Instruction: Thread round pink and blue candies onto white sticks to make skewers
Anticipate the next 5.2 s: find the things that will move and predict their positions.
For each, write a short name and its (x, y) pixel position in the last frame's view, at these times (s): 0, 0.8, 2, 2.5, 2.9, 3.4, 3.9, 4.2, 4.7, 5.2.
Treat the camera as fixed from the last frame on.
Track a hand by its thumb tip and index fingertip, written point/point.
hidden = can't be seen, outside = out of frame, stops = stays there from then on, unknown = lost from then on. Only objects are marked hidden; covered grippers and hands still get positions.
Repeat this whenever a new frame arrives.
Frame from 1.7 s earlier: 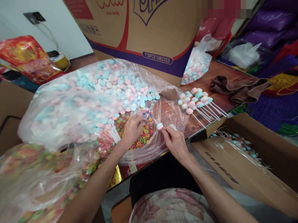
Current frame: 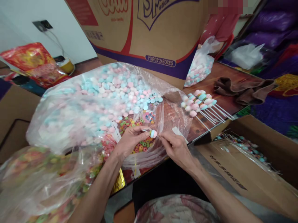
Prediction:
white stick skewer with pastel candy: (154, 134) (167, 125) (165, 126) (162, 129) (160, 130) (161, 131) (164, 131) (164, 131) (163, 132) (161, 131)
round blue candy: hidden hidden (152, 105) (150, 118) (152, 122) (156, 126) (158, 127) (158, 127) (157, 127) (155, 126)
yellow-green ring candy: (151, 133) (164, 123) (163, 124) (159, 127) (158, 129) (159, 129) (161, 129) (161, 129) (160, 130) (158, 129)
left hand: (151, 134)/(151, 129) (146, 108)/(146, 107) (150, 107)/(153, 103) (155, 121)/(154, 116) (152, 125)/(153, 118) (156, 127)/(160, 125) (142, 122)/(146, 116) (138, 123)/(140, 123) (141, 121)/(143, 120) (152, 124)/(147, 123)
right hand: (161, 137)/(157, 140) (171, 127)/(168, 130) (170, 129)/(166, 130) (166, 132)/(162, 134) (165, 133)/(162, 137) (166, 133)/(164, 138) (168, 133)/(166, 139) (168, 134)/(165, 136) (168, 134)/(164, 134) (167, 134)/(162, 134)

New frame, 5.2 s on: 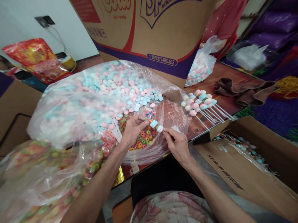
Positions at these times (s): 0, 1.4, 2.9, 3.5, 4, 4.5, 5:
round pink and blue candy: hidden hidden (151, 103) (152, 108) (149, 113) (151, 116) (153, 118)
left hand: (151, 121)/(147, 121) (152, 122)/(148, 120) (149, 102)/(151, 102) (151, 109)/(155, 106) (152, 116)/(151, 112) unknown

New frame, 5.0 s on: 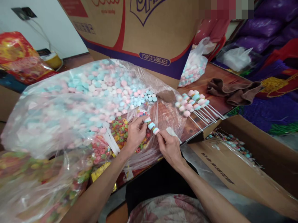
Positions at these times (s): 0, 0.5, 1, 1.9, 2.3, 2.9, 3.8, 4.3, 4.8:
white stick skewer with pastel candy: (156, 131) (156, 129) (162, 128) hidden hidden hidden hidden hidden hidden
thin white stick: hidden hidden hidden hidden hidden (129, 141) (152, 123) stops
round blue candy: (151, 126) (153, 125) (157, 123) hidden hidden hidden hidden hidden hidden
yellow-green ring candy: (154, 128) (154, 127) (160, 126) hidden hidden hidden hidden hidden hidden
left hand: (146, 122)/(149, 117) (150, 122)/(152, 117) (150, 117)/(148, 114) (98, 137)/(101, 133) (98, 139)/(100, 134) (119, 126)/(123, 123) (120, 125)/(119, 125) (53, 158)/(58, 158) (83, 147)/(87, 142)
right hand: (160, 133)/(157, 140) (161, 133)/(157, 138) (171, 132)/(164, 134) (139, 141)/(135, 142) (117, 147)/(113, 144) (138, 144)/(134, 142) (161, 129)/(157, 128) (160, 130)/(159, 130) (160, 130)/(159, 131)

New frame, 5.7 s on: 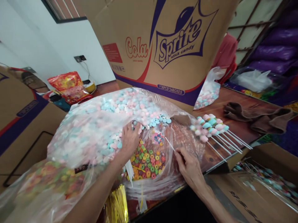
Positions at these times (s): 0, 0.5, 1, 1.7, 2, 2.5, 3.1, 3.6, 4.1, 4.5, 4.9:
thin white stick: (170, 145) (169, 145) (169, 148) (175, 142) (175, 142) (175, 143) (175, 142) (168, 156) (162, 161) (160, 171) (167, 164)
round pink and white candy: hidden hidden hidden hidden hidden (160, 143) (157, 145) (155, 148) (155, 152) (154, 161) (164, 162)
right hand: (178, 153)/(176, 154) (178, 153)/(175, 155) (175, 154)/(174, 155) (180, 150)/(178, 152) (181, 151)/(178, 152) (181, 151)/(178, 154) (181, 150)/(177, 150) (176, 166)/(169, 164) (169, 169)/(163, 168) (164, 175)/(159, 178) (169, 166)/(167, 172)

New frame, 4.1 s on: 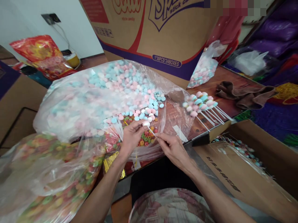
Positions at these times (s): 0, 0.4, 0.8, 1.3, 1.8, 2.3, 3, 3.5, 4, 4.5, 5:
thin white stick: (152, 132) (150, 140) (157, 134) (160, 130) (160, 131) (156, 132) (154, 136) (154, 134) stops
round pink and white candy: (146, 125) (145, 133) (155, 132) (161, 132) (161, 132) (156, 133) (154, 137) (155, 135) stops
left hand: (149, 126)/(147, 121) (145, 135)/(147, 129) (149, 132)/(153, 128) (146, 132)/(149, 135) (150, 135)/(153, 135) (147, 127)/(145, 123) (143, 130)/(142, 127) (77, 145)/(75, 140) (83, 139)/(82, 134) (135, 131)/(140, 131) (138, 132)/(141, 133)
right hand: (159, 138)/(153, 137) (154, 142)/(150, 145) (159, 135)/(157, 140) (166, 137)/(161, 138) (165, 137)/(161, 138) (163, 139)/(157, 137) (162, 142)/(156, 140) (161, 141)/(158, 138) (161, 140)/(158, 139) stops

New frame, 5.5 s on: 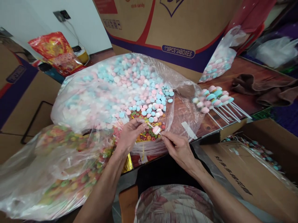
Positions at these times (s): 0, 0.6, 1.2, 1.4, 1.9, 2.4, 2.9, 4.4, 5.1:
thin white stick: (155, 129) (156, 130) (155, 133) (155, 134) (170, 121) (166, 123) (166, 125) (161, 134) (165, 129)
round pink and white candy: (157, 130) (155, 128) (153, 131) (153, 132) (172, 125) (168, 127) (168, 127) (160, 133) (164, 127)
round blue and pink candy: hidden hidden hidden hidden hidden hidden hidden (154, 121) (160, 122)
orange ring candy: hidden hidden (146, 125) (150, 129) (170, 122) (166, 124) (166, 124) (158, 130) (161, 125)
left hand: (147, 124)/(146, 123) (148, 123)/(147, 121) (146, 121)/(144, 123) (151, 125)/(146, 122) (153, 120)/(154, 118) (143, 119)/(144, 115) (147, 117)/(150, 117) (152, 124)/(154, 119) (155, 124)/(159, 118)
right hand: (164, 137)/(158, 136) (161, 135)/(156, 137) (160, 137)/(158, 143) (159, 138)/(158, 146) (174, 130)/(173, 137) (172, 131)/(170, 136) (171, 132)/(168, 136) (163, 136)/(165, 145) (166, 129)/(168, 139)

